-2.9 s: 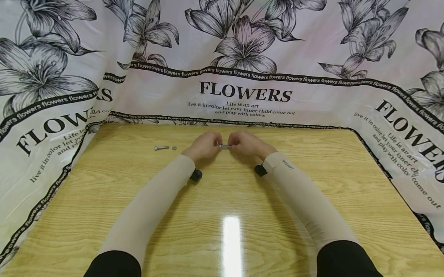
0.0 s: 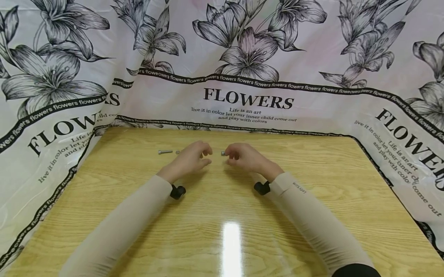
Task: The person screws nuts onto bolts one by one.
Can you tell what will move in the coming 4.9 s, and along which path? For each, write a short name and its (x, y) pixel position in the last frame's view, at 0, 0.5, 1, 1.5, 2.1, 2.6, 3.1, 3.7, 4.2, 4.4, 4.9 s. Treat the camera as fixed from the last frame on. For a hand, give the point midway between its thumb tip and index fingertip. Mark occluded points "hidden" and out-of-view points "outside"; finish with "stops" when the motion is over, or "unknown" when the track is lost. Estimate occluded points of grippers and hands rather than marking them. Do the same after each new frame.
left hand: (215, 157) (205, 158) (198, 159) (188, 157) (175, 153) (170, 153) (167, 152) (165, 153) stops
right hand: (229, 158) (221, 158) (212, 156) (203, 155) (194, 153) (188, 153) (185, 152) (182, 153) (182, 157) stops

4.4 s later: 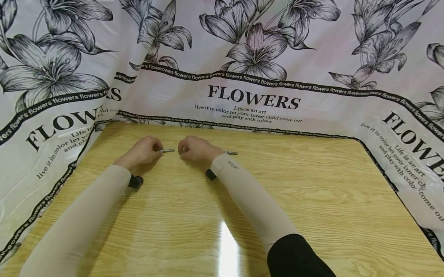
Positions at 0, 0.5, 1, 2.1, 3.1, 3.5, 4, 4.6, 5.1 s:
silver bolt: (168, 151) (169, 151) (172, 152) (191, 156) (214, 158) (220, 159) (225, 158) (229, 157) (229, 157)
small silver nut: (180, 153) (182, 153) (185, 152) (205, 155) (230, 156) (234, 156) stops
left hand: (167, 152) (168, 153) (171, 152) (190, 155) (211, 159) (217, 158) (222, 159) (225, 158) (226, 157)
right hand: (184, 155) (187, 156) (190, 151) (209, 155) (234, 156) (238, 158) stops

